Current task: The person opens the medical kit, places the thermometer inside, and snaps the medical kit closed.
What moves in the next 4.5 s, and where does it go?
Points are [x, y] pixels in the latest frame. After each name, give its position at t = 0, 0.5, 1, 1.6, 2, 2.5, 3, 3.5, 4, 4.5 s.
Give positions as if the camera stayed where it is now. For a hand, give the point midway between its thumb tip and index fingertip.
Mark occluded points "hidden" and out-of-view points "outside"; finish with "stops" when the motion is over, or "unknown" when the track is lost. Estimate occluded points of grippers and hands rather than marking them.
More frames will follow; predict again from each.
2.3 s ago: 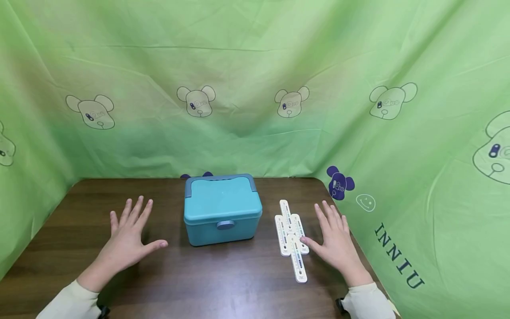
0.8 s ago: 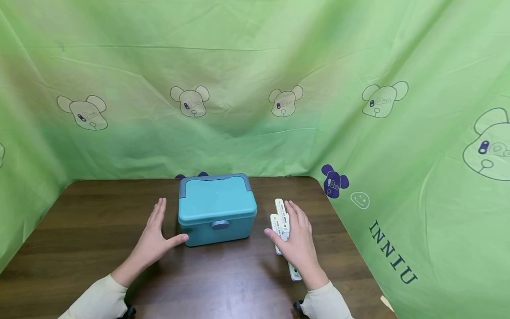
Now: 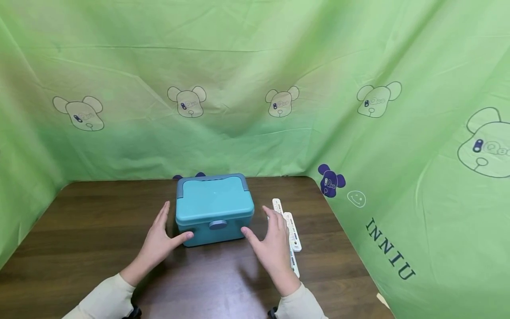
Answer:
right hand: [266, 217] [253, 221] [239, 225] [232, 227] [230, 224] [232, 223] [232, 224] [232, 224] [233, 229] [235, 230]

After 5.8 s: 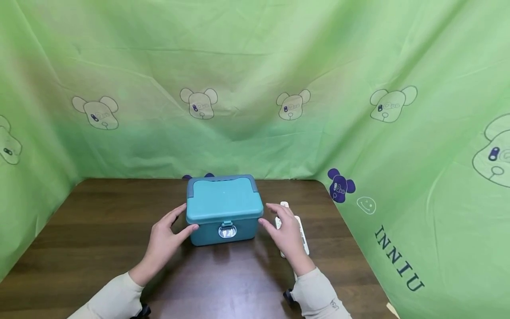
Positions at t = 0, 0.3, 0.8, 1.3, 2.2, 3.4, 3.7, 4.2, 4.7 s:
left hand: [206, 215] [206, 215] [203, 206] [200, 191] [202, 167] [205, 175] [204, 176] stops
right hand: [276, 213] [274, 215] [273, 207] [276, 189] [272, 164] [266, 176] [265, 178] stops

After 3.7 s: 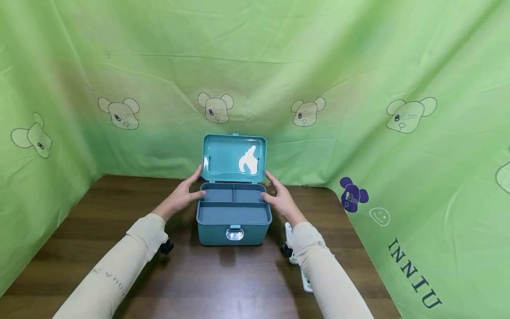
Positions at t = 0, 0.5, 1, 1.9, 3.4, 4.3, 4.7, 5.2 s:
left hand: [218, 178] [217, 179] [217, 182] [217, 184] [219, 210] stops
right hand: [277, 182] [277, 183] [277, 186] [277, 187] [301, 229] [320, 273] [321, 282] [322, 287]

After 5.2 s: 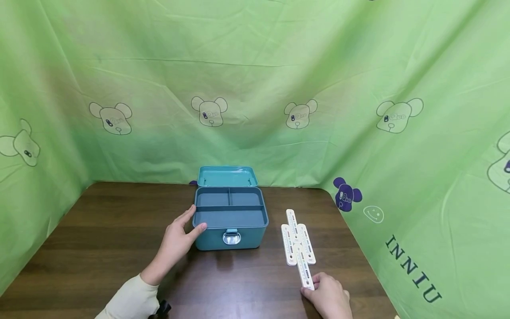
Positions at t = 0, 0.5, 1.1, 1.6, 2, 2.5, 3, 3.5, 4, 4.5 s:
thermometer in white case: [304, 269] [310, 261] [306, 233] [294, 218] [282, 210] [260, 212] [244, 213] [236, 213] [226, 216] [220, 219]
right hand: [319, 287] [334, 277] [333, 245] [324, 224] [314, 212] [292, 208] [275, 206] [266, 207] [257, 210] [251, 215]

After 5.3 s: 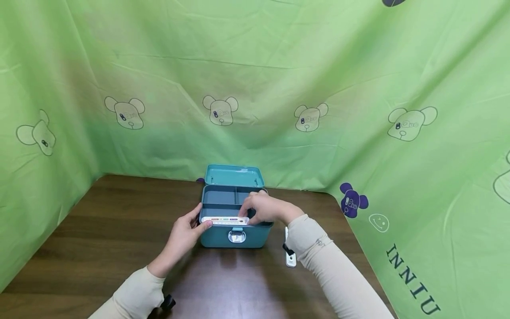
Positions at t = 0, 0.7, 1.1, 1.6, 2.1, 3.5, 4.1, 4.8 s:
thermometer in white case: [314, 253] [314, 253] [314, 253] [314, 253] [314, 253] [309, 247] [310, 248] [317, 233]
right hand: [256, 221] [258, 216] [272, 205] [294, 209] [314, 223] [327, 256] [326, 263] [338, 249]

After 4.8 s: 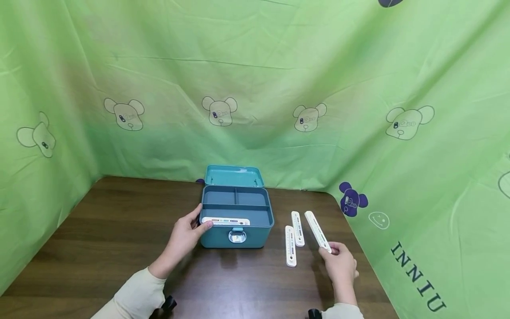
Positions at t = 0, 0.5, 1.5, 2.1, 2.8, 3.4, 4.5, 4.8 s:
thermometer in white case: [317, 231] [311, 217] [286, 204] [275, 199] [261, 203] [249, 204] [232, 208] [227, 209]
right hand: [339, 247] [335, 230] [315, 207] [305, 197] [288, 197] [277, 196] [262, 205] [258, 207]

